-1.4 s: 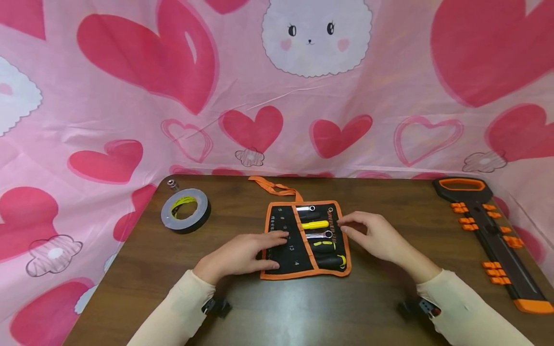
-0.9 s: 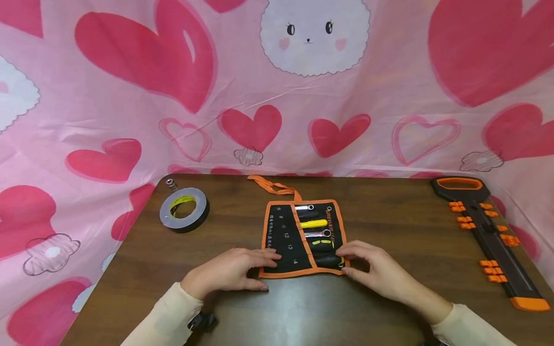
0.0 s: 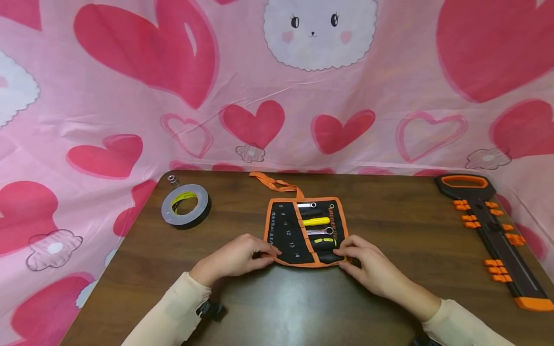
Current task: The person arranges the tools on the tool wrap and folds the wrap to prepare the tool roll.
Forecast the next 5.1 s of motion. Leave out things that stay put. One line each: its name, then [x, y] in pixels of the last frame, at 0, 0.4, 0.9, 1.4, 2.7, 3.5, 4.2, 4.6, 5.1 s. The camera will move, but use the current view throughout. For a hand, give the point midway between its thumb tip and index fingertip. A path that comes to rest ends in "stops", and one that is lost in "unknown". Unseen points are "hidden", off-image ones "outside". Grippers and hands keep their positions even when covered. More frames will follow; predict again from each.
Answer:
black tool wrap with orange trim: [306, 233] [306, 229] [306, 228] [306, 227] [305, 224] stops
left hand: [276, 264] [275, 252] [276, 242] [276, 239] [293, 243] [291, 231] [290, 228] [284, 235] [283, 231]
right hand: [337, 262] [338, 258] [336, 254] [336, 248] [329, 244] [327, 233] [330, 222] [331, 229] [327, 230]

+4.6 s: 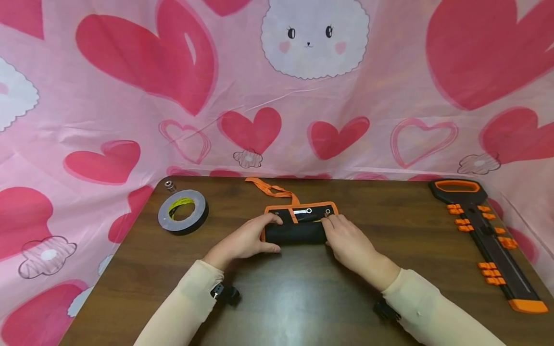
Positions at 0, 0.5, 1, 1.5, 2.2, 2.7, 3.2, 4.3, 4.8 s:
black tool wrap with orange trim: [300, 225] [300, 224] [299, 223] [298, 220] [299, 217] [299, 215] [298, 212] stops
left hand: [281, 239] [281, 235] [281, 229] [279, 228] [277, 215] [275, 208] [275, 204] [281, 210] [281, 209]
right hand: [328, 233] [324, 234] [322, 231] [322, 224] [320, 215] [320, 209] [320, 206] [324, 208] [326, 210]

